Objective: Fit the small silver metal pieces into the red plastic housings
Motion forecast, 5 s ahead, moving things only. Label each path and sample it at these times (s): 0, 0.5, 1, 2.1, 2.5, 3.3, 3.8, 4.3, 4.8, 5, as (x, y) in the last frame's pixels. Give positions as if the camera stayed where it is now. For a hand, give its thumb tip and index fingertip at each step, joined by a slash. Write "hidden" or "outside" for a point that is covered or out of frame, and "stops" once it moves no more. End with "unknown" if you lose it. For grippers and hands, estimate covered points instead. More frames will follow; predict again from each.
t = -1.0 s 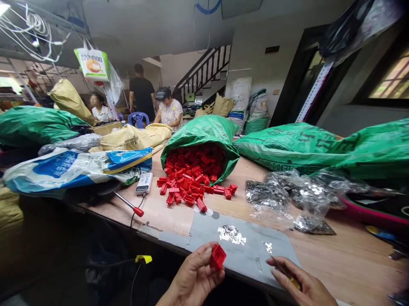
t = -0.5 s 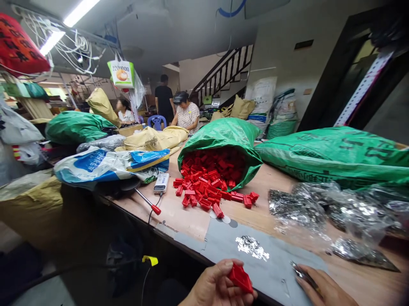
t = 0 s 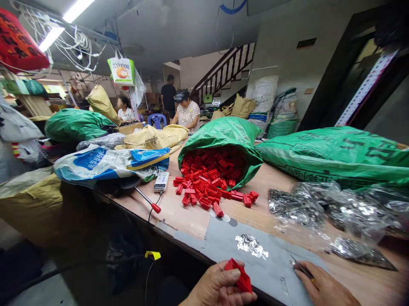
red plastic housing: (238, 275) (234, 277) (239, 285) (240, 278) (240, 283) (244, 289) (238, 279) (236, 273) (235, 269) (236, 266)
small yellow-handled screwdriver: (303, 269) (292, 269) (299, 278) (267, 284) (264, 287) (267, 284) (282, 269) (266, 255) (275, 260) (265, 270)
left hand: (237, 268)/(241, 265) (244, 283)/(238, 272) (249, 297)/(239, 276) (248, 289)/(244, 266) (250, 294)/(244, 268) (252, 303)/(249, 276) (247, 290)/(240, 270) (245, 284)/(237, 260) (242, 278)/(232, 254) (242, 275)/(235, 251)
right hand: (297, 268)/(295, 266) (289, 271)/(285, 270) (292, 276)/(291, 277) (261, 284)/(254, 281) (254, 284)/(248, 285) (252, 286)/(261, 290) (268, 266)/(266, 266) (263, 258)/(263, 259) (264, 258)/(267, 259) (253, 269)/(257, 275)

